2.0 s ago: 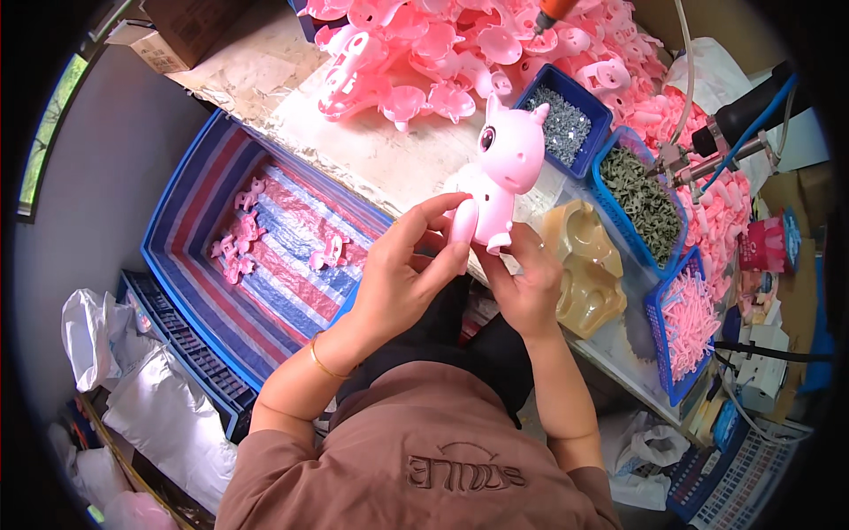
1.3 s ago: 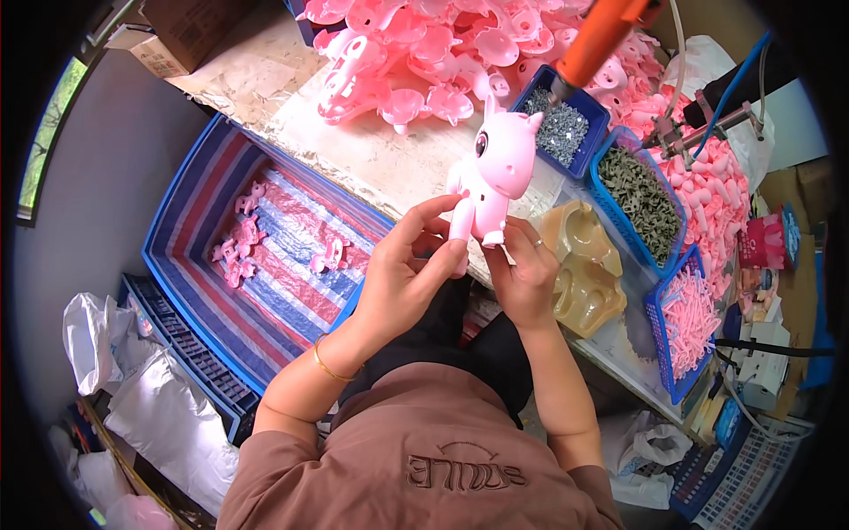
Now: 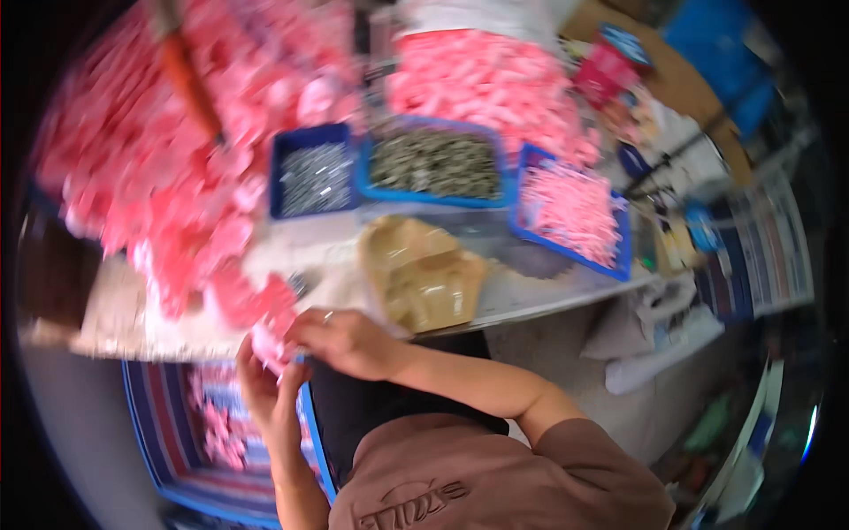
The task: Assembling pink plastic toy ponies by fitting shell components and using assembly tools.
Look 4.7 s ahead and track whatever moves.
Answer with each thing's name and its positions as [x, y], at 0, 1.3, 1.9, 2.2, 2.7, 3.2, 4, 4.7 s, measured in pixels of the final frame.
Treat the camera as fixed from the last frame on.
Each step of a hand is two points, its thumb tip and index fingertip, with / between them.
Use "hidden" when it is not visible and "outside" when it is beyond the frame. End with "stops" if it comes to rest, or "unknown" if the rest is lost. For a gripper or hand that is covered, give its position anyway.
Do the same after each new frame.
pink pony half shell with legs and linkage: [272, 331] [363, 283] [348, 288] [348, 289] [350, 287] [351, 285] [341, 306] [350, 368]
left hand: [294, 363]/[256, 328] [372, 346]/[337, 312] [373, 347]/[335, 302] [373, 348]/[335, 303] [375, 350]/[336, 301] [374, 353]/[337, 305] [359, 366]/[347, 324] [351, 402]/[365, 371]
right hand: [310, 348]/[293, 339] [385, 335]/[384, 311] [365, 337]/[368, 306] [365, 338]/[370, 305] [366, 337]/[371, 303] [367, 335]/[371, 303] [372, 358]/[361, 322] [392, 384]/[348, 332]

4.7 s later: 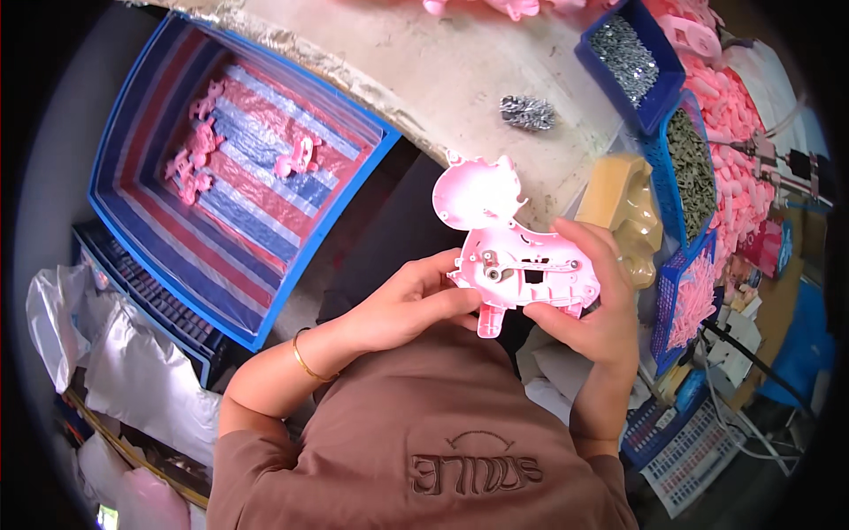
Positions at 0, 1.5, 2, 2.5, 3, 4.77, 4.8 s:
pink pony half shell with legs and linkage: [504, 252] [483, 239] [479, 237] [478, 228] [471, 217] [476, 195] [476, 196]
left hand: [480, 294]/[499, 260] [455, 238]/[465, 249] [457, 237]/[463, 252] [451, 228]/[464, 241] [461, 223]/[470, 221] [440, 229]/[449, 205] [440, 227]/[448, 203]
right hand: [533, 309]/[557, 226] [488, 325]/[524, 253] [492, 304]/[495, 271] [476, 307]/[493, 249] [493, 294]/[504, 237] [497, 269]/[497, 244] [498, 268]/[498, 243]

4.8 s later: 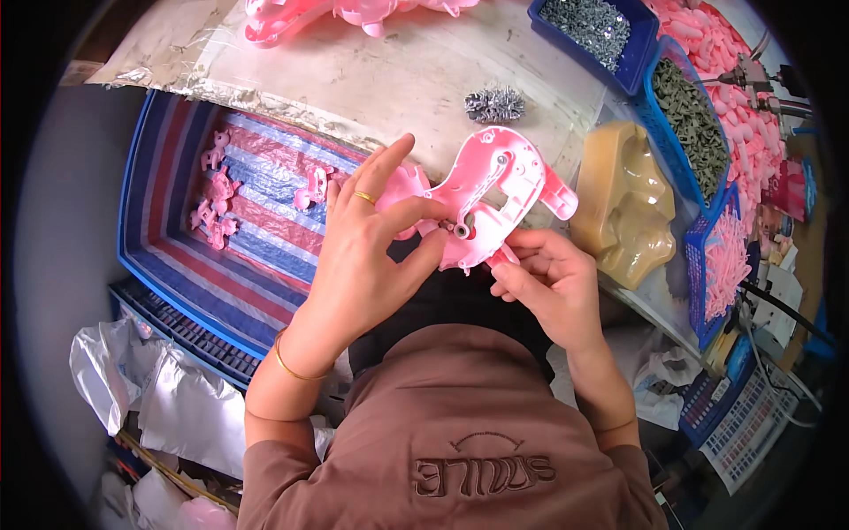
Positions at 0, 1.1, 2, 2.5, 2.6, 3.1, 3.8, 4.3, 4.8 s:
pink pony half shell with legs and linkage: [464, 201] [471, 196] [294, 222] hidden hidden hidden hidden hidden hidden
small pink pony leg piece: hidden hidden hidden hidden hidden [694, 172] [639, 205] [628, 215] [625, 231]
left hand: [434, 239]/[436, 215] [462, 243]/[438, 219] [275, 244]/[258, 233] [367, 199]/[368, 191] [439, 208]/[444, 201] [639, 240]/[681, 232] [607, 231]/[640, 233] [590, 241]/[624, 246] [583, 262]/[614, 267]
right hand: [498, 269]/[498, 243] [503, 271]/[506, 235] [441, 301]/[429, 264] [733, 166]/[740, 159] [738, 164]/[745, 158] [710, 194]/[701, 179] [735, 180]/[748, 176] [754, 177]/[760, 174] [764, 207]/[771, 202]

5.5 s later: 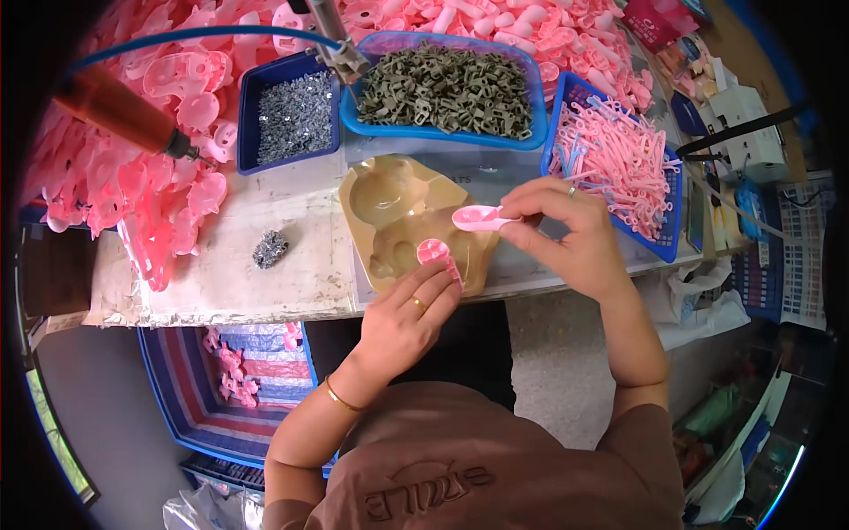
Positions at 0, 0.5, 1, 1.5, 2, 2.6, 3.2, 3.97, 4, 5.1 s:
small pink pony leg piece: [438, 258] [426, 266] [415, 273] stops
small pink pony leg piece: [483, 217] [455, 241] [454, 243] [447, 254] [465, 271] stops
bare pink pony half shell: [175, 228] [175, 228] [175, 228] [165, 231] [241, 245] [424, 224] [411, 226] stops
left hand: [434, 301]/[454, 287] [466, 303]/[480, 277] [342, 313]/[344, 300] [193, 246]/[179, 230] [204, 293]/[205, 259] [421, 282]/[369, 201] [418, 282]/[384, 202] [415, 284]/[400, 210] [414, 284]/[400, 210] [413, 286]/[402, 217]
right hand: [508, 234]/[507, 214] [481, 254]/[479, 234] [447, 294]/[442, 270] [446, 274]/[444, 265] [375, 296]/[365, 245] [464, 277]/[447, 261] [455, 278]/[434, 265] [479, 262]/[468, 222] [479, 262]/[468, 221] [468, 262]/[456, 215]

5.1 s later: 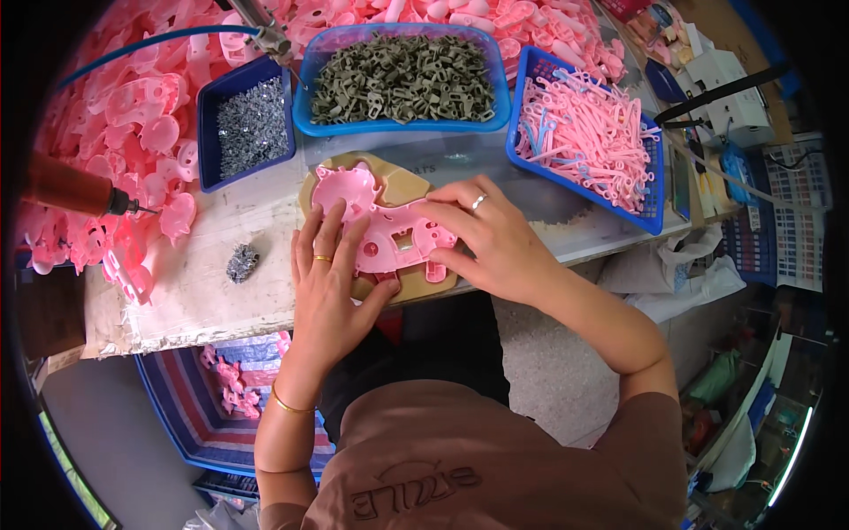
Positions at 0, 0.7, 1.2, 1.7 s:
left hand: [386, 285]/[366, 216] [389, 286]/[370, 217] [388, 281]/[400, 253] [397, 277]/[408, 254]
right hand: [439, 255]/[420, 208] [441, 253]/[417, 200] [439, 246]/[418, 202] [446, 62]/[440, 51]

